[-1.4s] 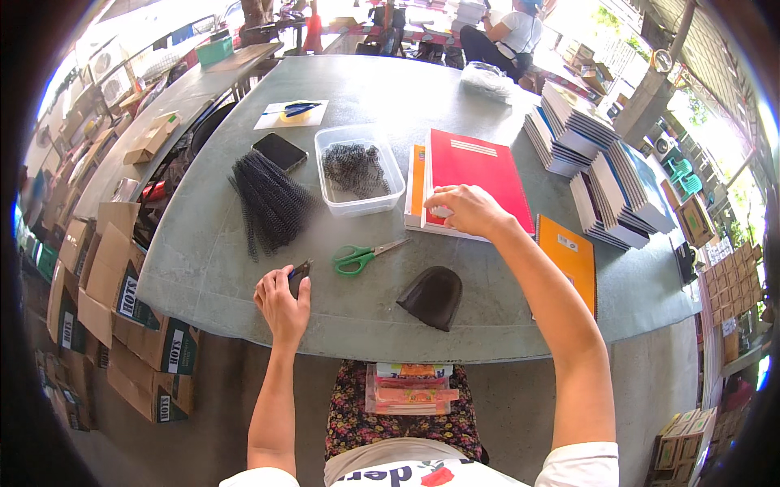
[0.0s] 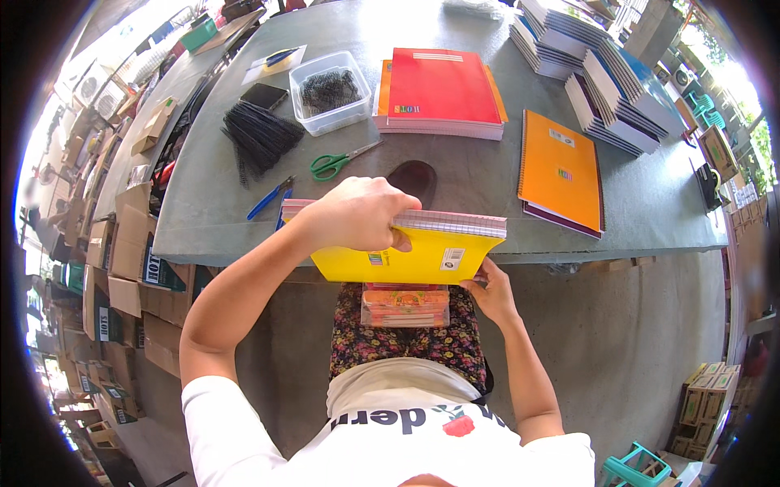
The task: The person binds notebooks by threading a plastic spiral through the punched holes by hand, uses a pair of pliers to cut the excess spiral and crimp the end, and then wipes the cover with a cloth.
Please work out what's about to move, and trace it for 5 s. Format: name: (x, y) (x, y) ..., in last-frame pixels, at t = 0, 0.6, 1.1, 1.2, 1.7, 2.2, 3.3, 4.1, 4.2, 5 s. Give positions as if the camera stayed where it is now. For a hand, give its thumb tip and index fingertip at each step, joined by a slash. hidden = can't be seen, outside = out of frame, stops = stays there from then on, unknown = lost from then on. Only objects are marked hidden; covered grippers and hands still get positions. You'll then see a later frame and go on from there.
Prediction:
yellow notebook: (408, 256) (412, 271) (402, 267) (393, 271) (403, 267) (402, 277) (409, 283) (411, 268) (410, 268) (404, 272)
black plastic spiral coil: hidden hidden hidden hidden hidden (233, 305) (313, 264) hidden hidden (319, 268)
left hand: (402, 250)/(406, 218) (243, 159)/(240, 170) (253, 174)/(241, 176) (233, 166)/(226, 170) (186, 220)/(189, 216) (230, 251)/(239, 253) (327, 264)/(330, 259) (328, 281)/(314, 256) (336, 287)/(325, 263) (317, 276)/(320, 265)
right hand: (459, 284)/(462, 263) (480, 273)/(485, 262) (499, 220)/(500, 213) (467, 232)/(466, 223) (352, 254)/(345, 235) (363, 285)/(345, 268) (358, 300)/(344, 285) (341, 256)/(340, 252) (341, 258)/(339, 253) (341, 269)/(340, 259)

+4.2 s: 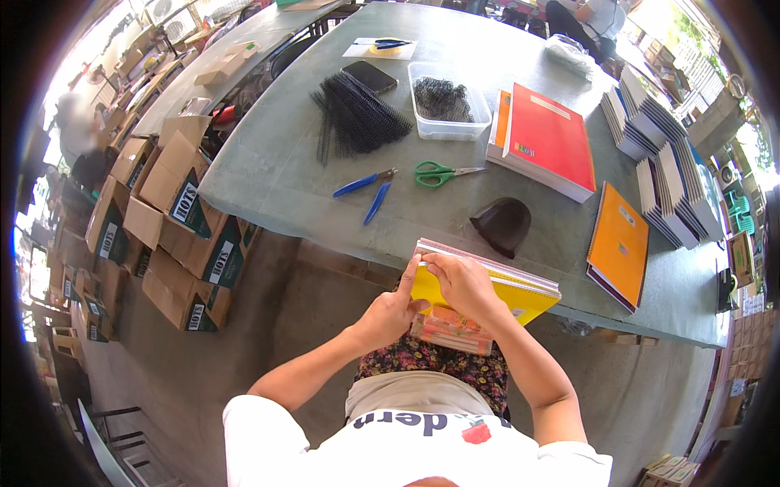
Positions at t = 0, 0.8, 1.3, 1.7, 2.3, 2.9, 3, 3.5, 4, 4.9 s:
yellow notebook: (483, 296) (480, 298) (481, 297) (478, 299) (479, 298) (479, 302) (476, 304) (468, 299) (465, 297) (473, 302)
dark rounded pad: (502, 225) (502, 225) (502, 225) (502, 225) (502, 225) (506, 226) (515, 211) (415, 285) (427, 289) (452, 267)
black plastic spiral coil: hidden (406, 271) (346, 314) (400, 276) (400, 267) (396, 260) (395, 259) (392, 253) (382, 250) (424, 254)
left hand: (410, 294)/(405, 267) (402, 279)/(408, 269) (409, 277)/(408, 271) (402, 279)/(400, 277) (393, 272)/(390, 264) (499, 219)/(512, 185) (491, 204)/(507, 161) (399, 284)/(411, 267) (409, 285)/(419, 276) (441, 276)/(450, 265)
right hand: (428, 267)/(424, 262) (426, 278)/(426, 269) (421, 279)/(426, 270) (424, 281)/(423, 272) (415, 272)/(418, 263) (406, 282)/(406, 268) (418, 273)/(419, 262) (491, 300)/(490, 294) (489, 299)/(486, 294) (487, 296)/(484, 288)

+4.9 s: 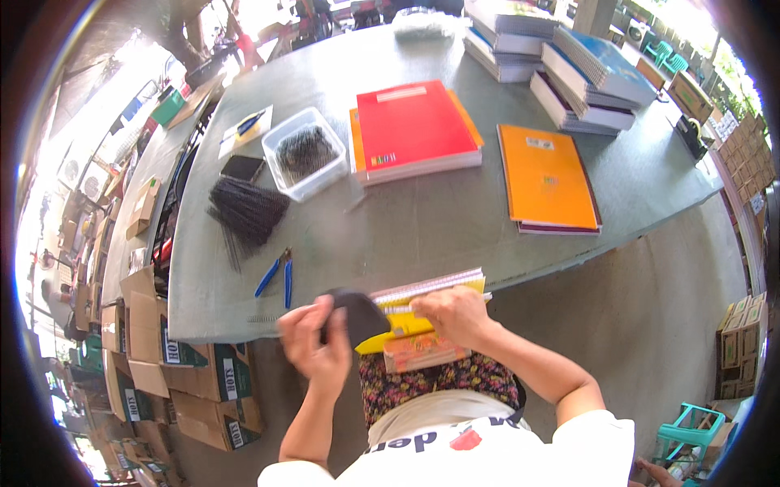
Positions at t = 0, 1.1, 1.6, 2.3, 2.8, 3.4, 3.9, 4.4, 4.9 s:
yellow notebook: (417, 320) (427, 318) (429, 320) (431, 320) (447, 323) (429, 322) (428, 326) (393, 335) (377, 339)
blue-handled pliers: (279, 275) (279, 275) (279, 275) (279, 275) (279, 275) (279, 275) (279, 275) (301, 314) (326, 353)
dark rounded pad: (355, 317) (424, 344) (442, 320) (390, 251) (413, 254) stops
black plastic spiral coil: (329, 317) (374, 309) (374, 312) (398, 308) (403, 320) (390, 313) (389, 310) (396, 314) (397, 304)
left hand: (358, 324)/(355, 313) (402, 317)/(408, 304) (416, 301)/(419, 287) (392, 231)/(389, 219) (415, 329)/(409, 317) (454, 314)/(454, 297) (462, 318)/(460, 302) (278, 296)/(267, 274) (329, 359)/(335, 347)
right hand: (419, 313)/(413, 308) (451, 300)/(445, 295) (464, 283)/(439, 301) (441, 308)/(433, 302) (455, 312)/(448, 296) (455, 320)/(448, 313) (453, 320)/(445, 301) (348, 339)/(342, 325) (332, 322)/(315, 313)

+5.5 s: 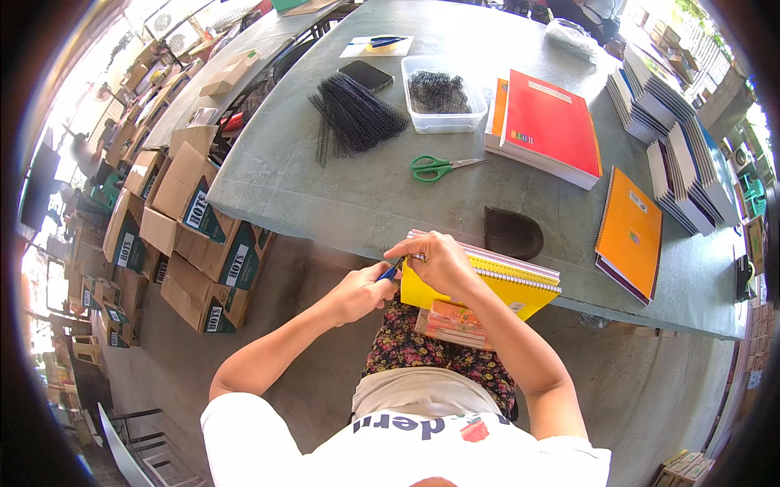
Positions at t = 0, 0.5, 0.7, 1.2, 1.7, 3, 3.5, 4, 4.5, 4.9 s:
yellow notebook: (480, 293) (482, 291) (479, 291) (486, 306) (663, 217) (642, 237) stops
blue-handled pliers: (390, 273) (387, 294) (384, 278) (403, 89) (380, 195) stops
black plastic spiral coil: (481, 273) (482, 271) (481, 270) (497, 300) (701, 259) hidden hidden hidden hidden hidden
black plastic spiral coil: hidden hidden hidden hidden hidden hidden hidden (338, 284) (338, 291) (383, 295)
left hand: (389, 284)/(395, 281) (397, 277)/(412, 290) (391, 292)/(383, 294) (413, 111)/(408, 114) (363, 156)/(359, 157) (226, 178)/(228, 163) (395, 303)/(397, 259) (406, 273)/(402, 264) (398, 265)/(392, 257) (392, 273)/(392, 252)
right hand: (407, 260)/(388, 252) (412, 259)/(417, 252) (411, 257)/(414, 252) (440, 314)/(436, 296) (697, 236)/(705, 227) (431, 272)/(422, 253) (421, 274)/(422, 258) (412, 265)/(421, 258) (418, 266)/(416, 257) (418, 273)/(417, 262)

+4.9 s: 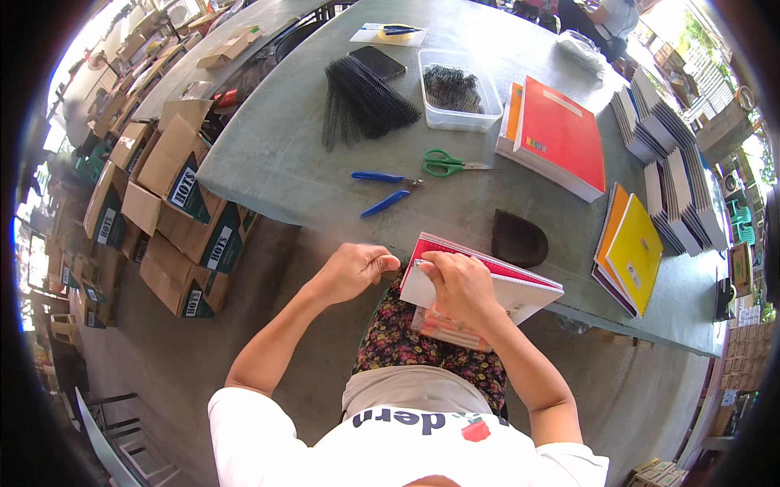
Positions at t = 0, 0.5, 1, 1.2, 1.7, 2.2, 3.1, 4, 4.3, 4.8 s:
white notebook: (485, 292) (485, 291) (489, 293) (488, 301) (469, 294) (469, 296) (469, 293) (488, 294) (471, 287) (475, 285)
dark rounded pad: (519, 239) (519, 239) (514, 240) (416, 195) (427, 301) (441, 286) (466, 314) (473, 264) (488, 306) (501, 315)
black plastic spiral coil: (388, 292) (407, 255) (417, 251) (422, 249) (391, 246) (390, 236) (438, 244) (478, 255) (484, 261) (501, 269)
left hand: (399, 270)/(400, 248) (392, 253)/(391, 248) (517, 233)/(532, 204) (452, 212)/(444, 173) (414, 288)/(430, 277) (418, 265)/(429, 256) (462, 289)/(477, 282) (477, 276)/(492, 266) (485, 285)/(498, 277) (506, 292)/(518, 287)
right hand: (424, 272)/(425, 260) (418, 259)/(427, 249) (421, 260)/(423, 252) (430, 260)/(436, 255) (504, 297)/(507, 291) (499, 294)/(502, 289) (496, 289)/(500, 284) (531, 297)/(528, 289) (530, 296)/(522, 289) (537, 290)/(524, 285)

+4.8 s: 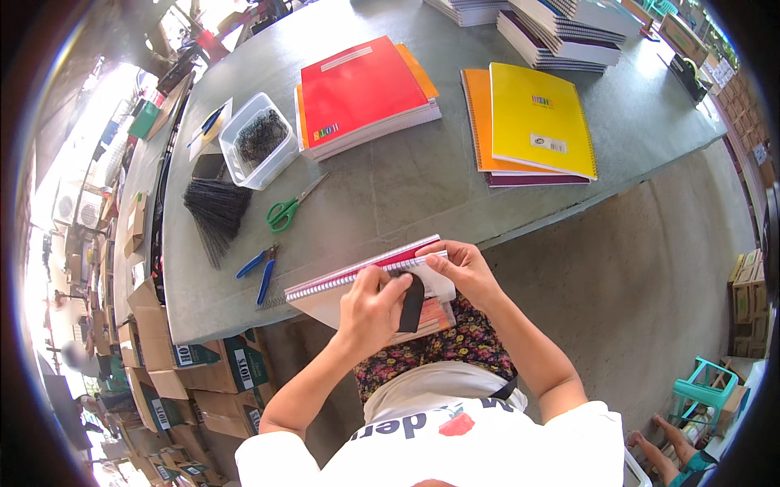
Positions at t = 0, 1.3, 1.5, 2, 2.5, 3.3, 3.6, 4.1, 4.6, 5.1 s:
white notebook: (369, 292) (361, 300) (355, 302) (382, 292) (372, 295) (362, 293) (365, 296) (473, 156) (547, 116) (548, 121)
blue-handled pliers: (261, 269) (261, 269) (261, 269) (257, 278) (292, 321) (284, 339) (244, 322) (252, 271) (237, 255) (237, 264)
dark rounded pad: (408, 302) (362, 202) stops
black plastic spiral coil: (353, 278) (353, 282) (349, 283) (362, 276) (356, 275) (351, 274) (359, 274) (563, 103) (499, 106) (496, 109)
left hand: (386, 286)/(389, 276) (436, 278)/(435, 266) (429, 276)/(429, 262) (265, 299)/(256, 284) (305, 329)/(311, 322) (300, 334)/(310, 321) (264, 318)/(258, 305) (262, 274)/(244, 262) (255, 248)/(241, 241) (403, 115)/(419, 94)
right hand: (426, 256)/(416, 257) (429, 281)/(426, 280) (425, 281)/(424, 277) (313, 312)/(314, 306) (304, 301)/(286, 302) (260, 227)/(258, 208) (346, 290)/(323, 240) (559, 120)/(536, 91) (504, 136)/(497, 124) (497, 143)/(491, 135)

